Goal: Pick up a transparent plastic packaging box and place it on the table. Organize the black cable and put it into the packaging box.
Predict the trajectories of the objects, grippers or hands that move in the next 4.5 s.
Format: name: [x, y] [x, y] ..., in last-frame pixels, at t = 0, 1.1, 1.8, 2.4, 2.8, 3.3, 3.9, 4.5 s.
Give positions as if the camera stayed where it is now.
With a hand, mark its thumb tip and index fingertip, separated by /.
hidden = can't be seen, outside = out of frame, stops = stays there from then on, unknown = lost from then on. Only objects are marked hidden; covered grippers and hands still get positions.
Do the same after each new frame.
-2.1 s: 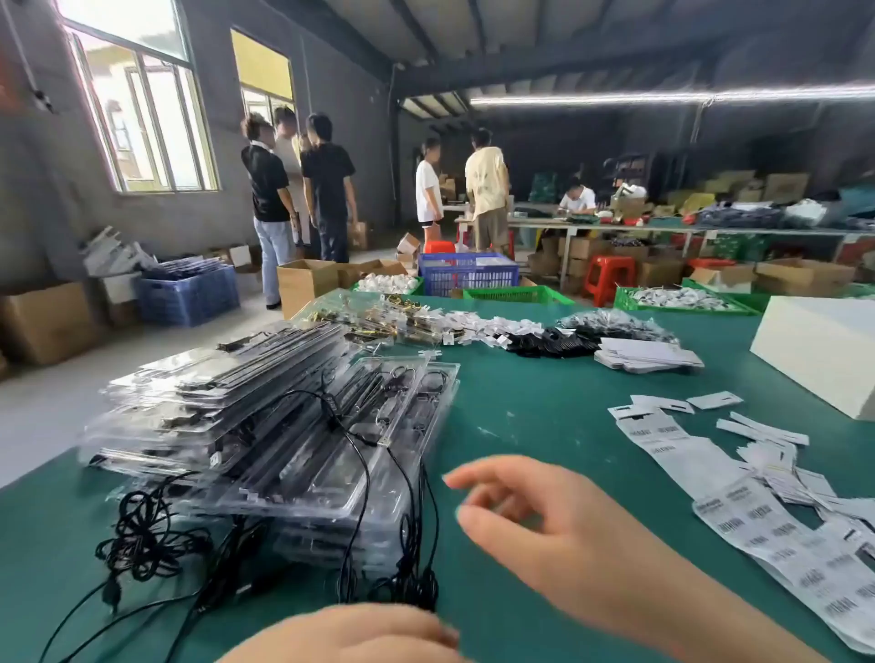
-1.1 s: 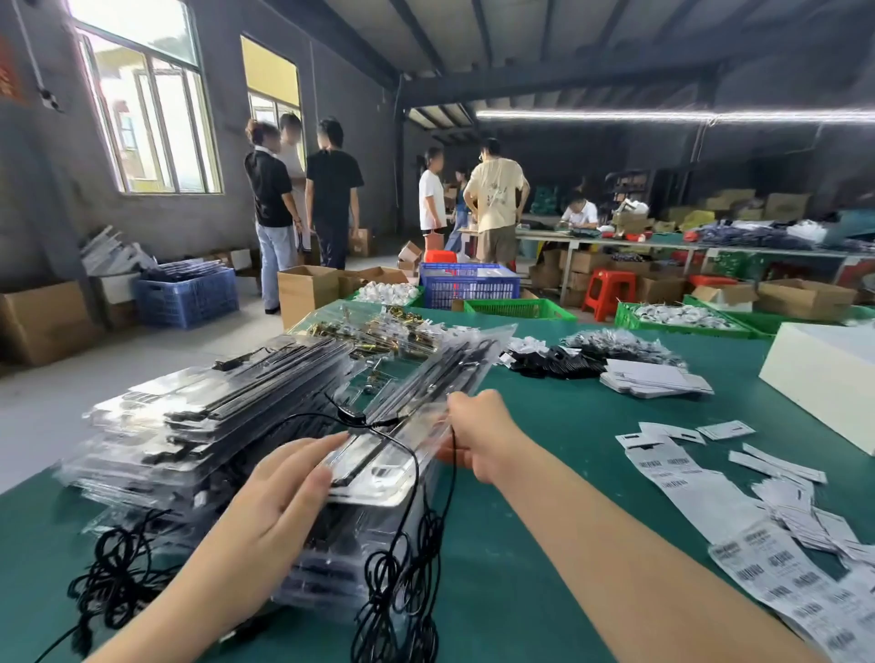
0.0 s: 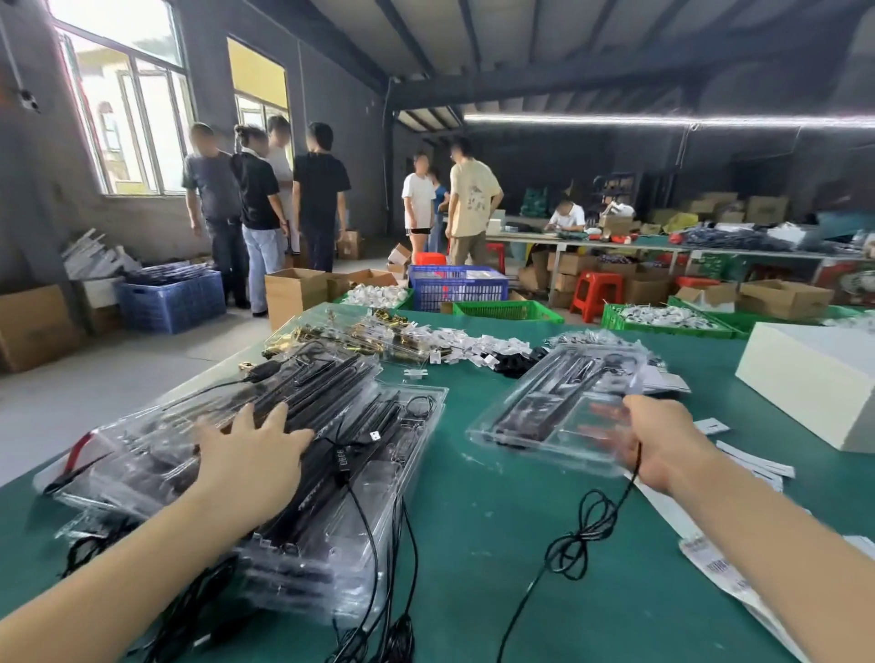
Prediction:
clear plastic package with black parts: [563, 399] [592, 463] [561, 533] [563, 523] stops
black cable: [580, 536] [657, 590] [655, 483] [614, 482] [593, 496] [613, 511] [565, 506] [571, 516]
left hand: [295, 453]/[315, 417] [558, 498]/[541, 486] [538, 515]/[505, 460] [629, 512]/[636, 523] [600, 501]/[622, 518] [638, 520]/[644, 541] [582, 498]/[591, 515] [583, 498]/[590, 514]
right hand: [623, 410]/[606, 409] [686, 486]/[629, 490] [680, 512]/[672, 471] [677, 507]/[678, 515] [685, 540]/[688, 553] [647, 555]/[642, 581] [637, 592]/[640, 580] [609, 630]/[622, 622]

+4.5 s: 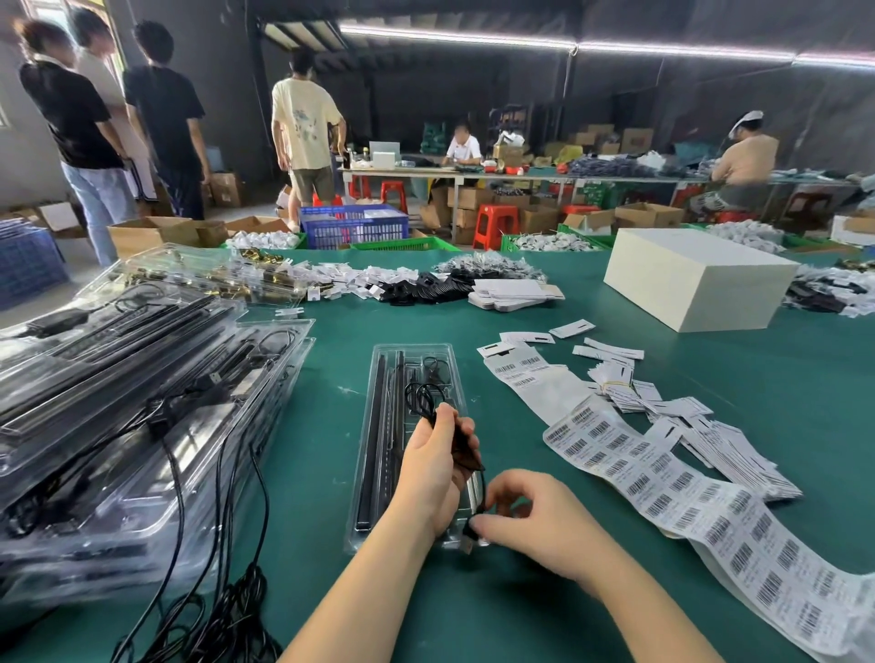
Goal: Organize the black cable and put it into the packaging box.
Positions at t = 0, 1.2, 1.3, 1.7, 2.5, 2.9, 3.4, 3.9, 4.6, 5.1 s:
clear plastic package with black parts: [403, 432] [403, 432] [403, 432] [403, 432] [403, 432] [403, 432] [403, 432] [410, 428] [435, 421] [429, 423]
black cable: [448, 427] [520, 422] [511, 414] [485, 429] [484, 413] [479, 422] [482, 424] [506, 433] [515, 433] [459, 472]
left hand: [449, 404]/[455, 418] [529, 435]/[509, 453] [520, 425]/[500, 436] [511, 435]/[493, 402] [477, 426]/[478, 408] [489, 441]/[490, 417] [491, 435]/[497, 421] [494, 503]/[454, 432] [465, 521]/[445, 518] [426, 467]/[423, 486]
right hand: [472, 524]/[485, 513] [529, 441]/[538, 386] [538, 458]/[511, 390] [519, 433]/[509, 422] [488, 429]/[485, 445] [482, 445]/[474, 439] [480, 450]/[477, 453] [491, 436]/[493, 458] [501, 439]/[503, 454] [478, 493]/[466, 472]

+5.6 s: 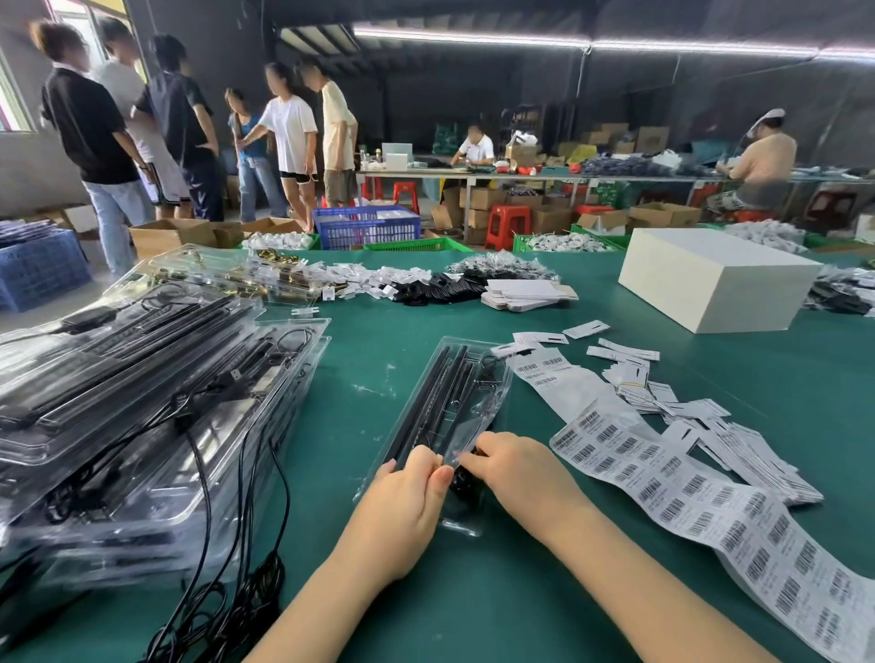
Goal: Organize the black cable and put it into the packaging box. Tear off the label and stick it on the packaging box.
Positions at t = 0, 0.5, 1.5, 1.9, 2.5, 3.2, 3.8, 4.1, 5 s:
black cable: [466, 481] [462, 479] [462, 448] [462, 448] hidden hidden hidden hidden hidden
small white paper card: hidden hidden [741, 449] [758, 437] [515, 460] [478, 439] [463, 437] stops
left hand: [445, 465]/[441, 484] [465, 482]/[466, 442] [478, 475]/[459, 459] [480, 477]/[463, 438] [473, 465]/[456, 439] [476, 467]/[459, 443] [490, 491]/[463, 449] [490, 496]/[463, 455] [472, 495]/[451, 467]
right hand: [475, 474]/[452, 453] [473, 465]/[462, 445] [754, 448]/[749, 448] [753, 444]/[774, 452] [516, 459]/[520, 452] [484, 437]/[484, 432] [475, 443]/[476, 435] [480, 440]/[477, 433] [479, 436]/[495, 423]

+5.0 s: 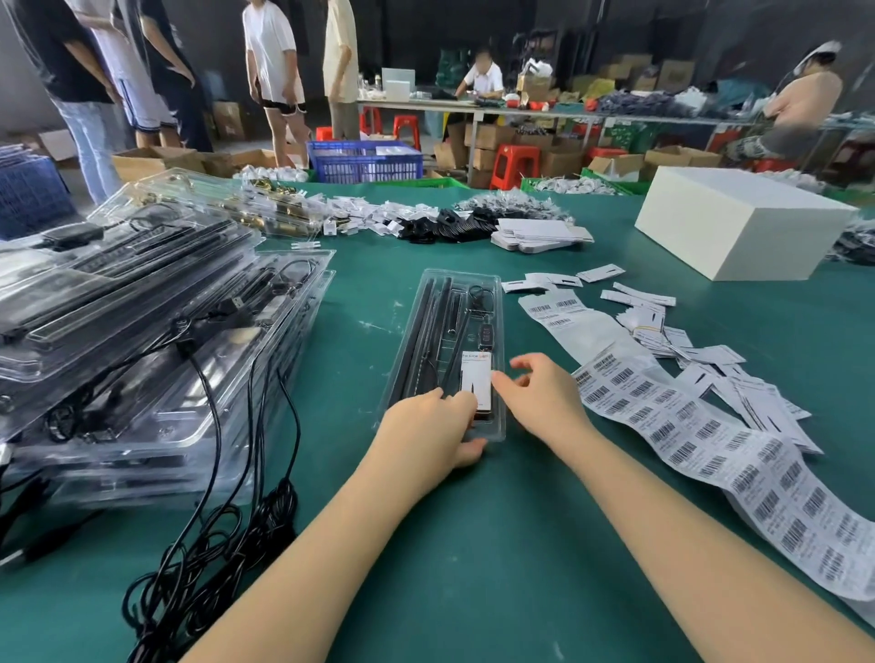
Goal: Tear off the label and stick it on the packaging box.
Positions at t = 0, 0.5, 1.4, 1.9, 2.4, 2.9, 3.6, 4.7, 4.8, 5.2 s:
clear plastic package with black parts: [448, 349] [457, 342] [418, 303] [413, 291] [452, 326] [463, 325] [500, 398] [507, 400] stops
black cable: hidden hidden [499, 360] [498, 356] hidden hidden [610, 406] stops
small white paper card: [476, 379] [488, 361] [489, 335] [490, 332] [505, 344] [528, 375] [559, 418] stops
long strip of barcode labels: [690, 431] [690, 431] [690, 431] [690, 431] [690, 431] [690, 431] [690, 431] [695, 399] [707, 405] [715, 412]
small barcode sticker: hidden hidden hidden hidden hidden hidden hidden [566, 292] [566, 293] [600, 311]
left hand: [485, 429]/[463, 402] [499, 421]/[477, 407] [443, 367]/[441, 360] [442, 366]/[440, 356] [451, 367]/[460, 366] [430, 377]/[397, 307] [508, 474]/[515, 426] [566, 307]/[550, 294] [572, 308]/[552, 293] [607, 310]/[604, 311]
right hand: [492, 372]/[508, 361] [492, 414]/[489, 405] [517, 394]/[518, 387] [517, 397]/[520, 387] [531, 366]/[527, 366] [621, 353]/[571, 334] [628, 406]/[601, 360] [598, 314]/[594, 313] stops

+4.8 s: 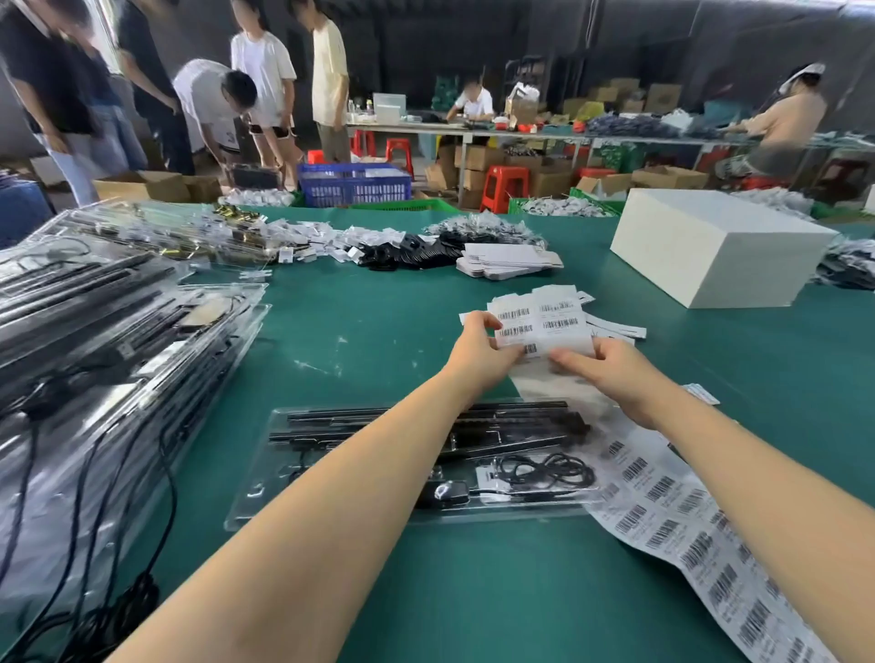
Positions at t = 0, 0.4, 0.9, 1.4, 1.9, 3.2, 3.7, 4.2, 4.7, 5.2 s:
clear plastic package with black parts: [444, 462] [444, 462] [444, 462] [444, 462] [444, 462] [444, 462] [444, 462] [444, 462] [426, 455] [437, 450]
long strip of barcode labels: [649, 485] [663, 491] [660, 493] [653, 563] stops
small barcode sticker: [515, 331] [552, 352] [546, 354] [441, 305] [390, 349] [356, 442] [335, 466] [328, 484] [340, 475] [344, 473]
left hand: [522, 348]/[501, 330] [559, 350]/[558, 350] [541, 351]/[544, 359] [423, 290]/[428, 293] [376, 356]/[373, 350] [335, 445]/[332, 454] [302, 450]/[302, 467] [296, 468]/[290, 459] [351, 508]/[347, 484] [354, 527]/[353, 506]
right hand: [549, 358]/[547, 354] [549, 359]/[544, 356] [544, 371]/[568, 361] [534, 313]/[562, 302] [391, 328]/[393, 360] [379, 437]/[372, 448] [359, 448]/[361, 465] [352, 464]/[366, 466] [523, 437]/[555, 434] [568, 426]/[594, 428]

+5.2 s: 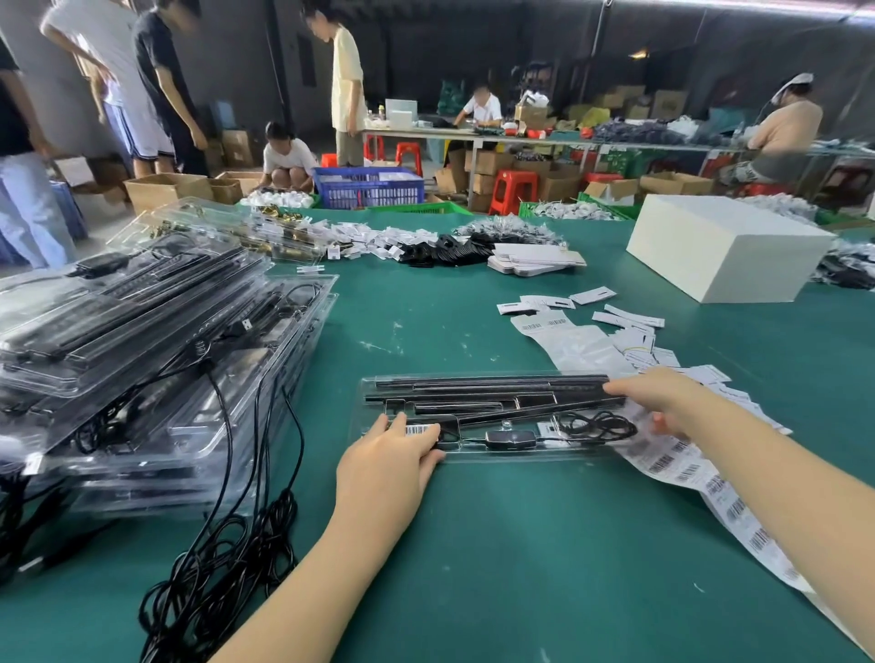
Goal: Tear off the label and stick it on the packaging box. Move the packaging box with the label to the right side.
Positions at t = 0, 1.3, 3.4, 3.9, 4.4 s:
clear plastic package with black parts: [492, 414] hidden [721, 332] stops
clear plastic package with black parts: [144, 308] [144, 308] hidden [179, 267] [358, 178]

